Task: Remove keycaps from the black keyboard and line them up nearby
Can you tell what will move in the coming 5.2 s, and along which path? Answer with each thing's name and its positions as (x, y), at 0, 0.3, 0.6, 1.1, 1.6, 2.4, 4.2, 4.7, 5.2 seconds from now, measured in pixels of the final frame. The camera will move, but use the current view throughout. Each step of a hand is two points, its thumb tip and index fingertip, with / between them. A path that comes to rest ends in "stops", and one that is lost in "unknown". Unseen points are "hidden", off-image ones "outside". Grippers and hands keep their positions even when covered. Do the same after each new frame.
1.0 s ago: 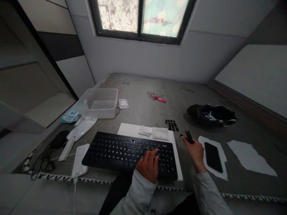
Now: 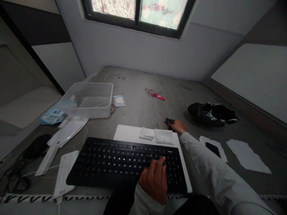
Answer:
black keycap puller tool: (170, 121) (170, 121) (170, 121) (178, 116) (240, 162) (208, 177) (190, 172) (197, 184) (205, 199)
left hand: (163, 166)/(163, 158) (163, 166)/(164, 158) (163, 166)/(164, 158) (163, 166)/(163, 159) (166, 170)/(167, 165) (173, 183)/(167, 171) (168, 182)/(164, 173) (167, 181)/(168, 174) (164, 172)/(163, 171)
right hand: (169, 124)/(172, 124) (169, 125)/(172, 124) (169, 124)/(172, 124) (175, 117)/(176, 120) (227, 152)/(214, 157) (194, 168)/(190, 179) (179, 169)/(176, 178) unknown

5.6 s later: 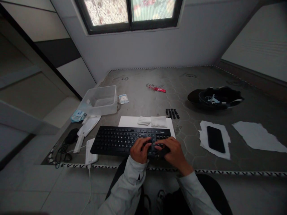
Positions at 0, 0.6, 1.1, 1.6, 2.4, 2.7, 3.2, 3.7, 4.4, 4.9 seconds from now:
black keycap puller tool: (163, 152) (162, 153) (162, 153) (163, 153) (162, 153) (162, 153) (161, 152) (162, 152) (187, 124) (173, 113)
black keycap: (153, 142) (153, 143) (153, 144) (153, 144) (153, 144) (153, 144) (153, 144) (153, 142) (180, 122) (169, 117)
left hand: (150, 142)/(151, 139) (152, 147)/(152, 141) (153, 147)/(153, 143) (153, 148)/(153, 143) (152, 147)/(153, 143) (150, 146)/(152, 144) (150, 145)/(152, 145) (150, 144)/(153, 141) (150, 144)/(154, 142) (151, 144)/(155, 143)
right hand: (156, 148)/(155, 144) (155, 147)/(154, 143) (155, 147)/(154, 144) (156, 147)/(154, 144) (155, 147)/(154, 146) (155, 147)/(154, 146) (156, 145)/(154, 144) (156, 145)/(154, 143) (181, 123)/(183, 125) (170, 115)/(174, 115)

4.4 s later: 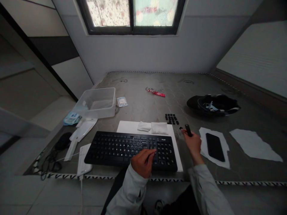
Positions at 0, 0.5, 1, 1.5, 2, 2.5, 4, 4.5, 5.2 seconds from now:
black keycap puller tool: (188, 131) (173, 118) (170, 117) (170, 118) (172, 117) (189, 120) (169, 130) (168, 127) (165, 139)
black keycap: (181, 128) (169, 122) stops
left hand: (153, 154)/(157, 152) (153, 154)/(157, 152) (153, 155)/(158, 153) (153, 155)/(158, 153) (153, 155)/(158, 153) (151, 154)/(156, 152) (151, 137)/(153, 138) stops
right hand: (182, 130)/(184, 132) (171, 121)/(173, 121) (168, 121)/(171, 120) (169, 121)/(171, 121) (171, 120)/(174, 120) (183, 117)/(177, 121) (160, 126)/(160, 134) (159, 124)/(159, 131) (152, 135)/(156, 145)

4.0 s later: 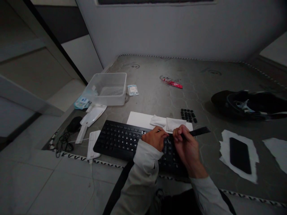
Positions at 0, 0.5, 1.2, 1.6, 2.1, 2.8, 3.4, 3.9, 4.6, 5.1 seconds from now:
black keycap puller tool: (196, 132) (195, 128) (188, 142) (198, 152) (181, 141) stops
left hand: (166, 135)/(168, 136) (166, 135)/(168, 136) (166, 137)/(168, 136) (164, 131)/(166, 131) (166, 132)/(168, 128) stops
right hand: (183, 126)/(181, 134) (181, 123)/(180, 130) (171, 134)/(173, 145) (178, 138)/(179, 149) (171, 135)/(170, 131) stops

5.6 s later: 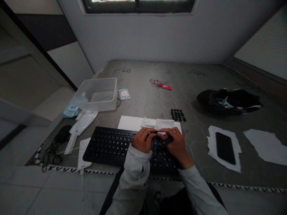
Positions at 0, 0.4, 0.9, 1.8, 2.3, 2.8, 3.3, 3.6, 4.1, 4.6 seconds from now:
black keycap puller tool: (167, 140) (167, 140) (167, 140) (166, 140) (163, 140) (163, 140) (162, 139) (163, 139) (192, 120) (172, 107)
black keycap: (156, 132) (156, 132) (156, 132) (156, 131) (156, 131) (157, 131) (158, 131) (158, 131) (179, 115) (166, 108)
right hand: (160, 134)/(158, 131) (159, 134)/(158, 132) (161, 133)/(157, 131) (159, 133)/(157, 130) (159, 134)/(156, 130) (159, 134)/(157, 130) (159, 134)/(157, 130) (160, 133)/(158, 130) (182, 117)/(184, 116) (169, 109)/(170, 107)

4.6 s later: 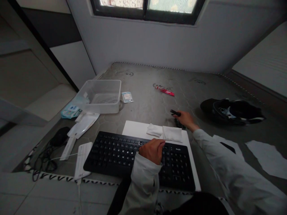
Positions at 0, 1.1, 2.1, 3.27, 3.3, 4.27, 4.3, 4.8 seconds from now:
black keycap puller tool: (176, 113) (171, 113) (181, 105) (197, 147) (196, 147) (186, 135) (187, 136) (183, 146)
left hand: (163, 143)/(165, 142) (162, 143)/(165, 142) (162, 143)/(164, 142) (159, 141)/(158, 148) (159, 141)/(158, 148) (159, 142)/(158, 150) (158, 141)/(158, 150) (160, 149)/(161, 145)
right hand: (174, 116)/(175, 114) (172, 116)/(172, 115) (178, 106)/(177, 107) (185, 139)/(183, 152) (185, 139)/(183, 152) (174, 131)/(176, 142) (175, 131)/(176, 143) (171, 141)/(171, 153)

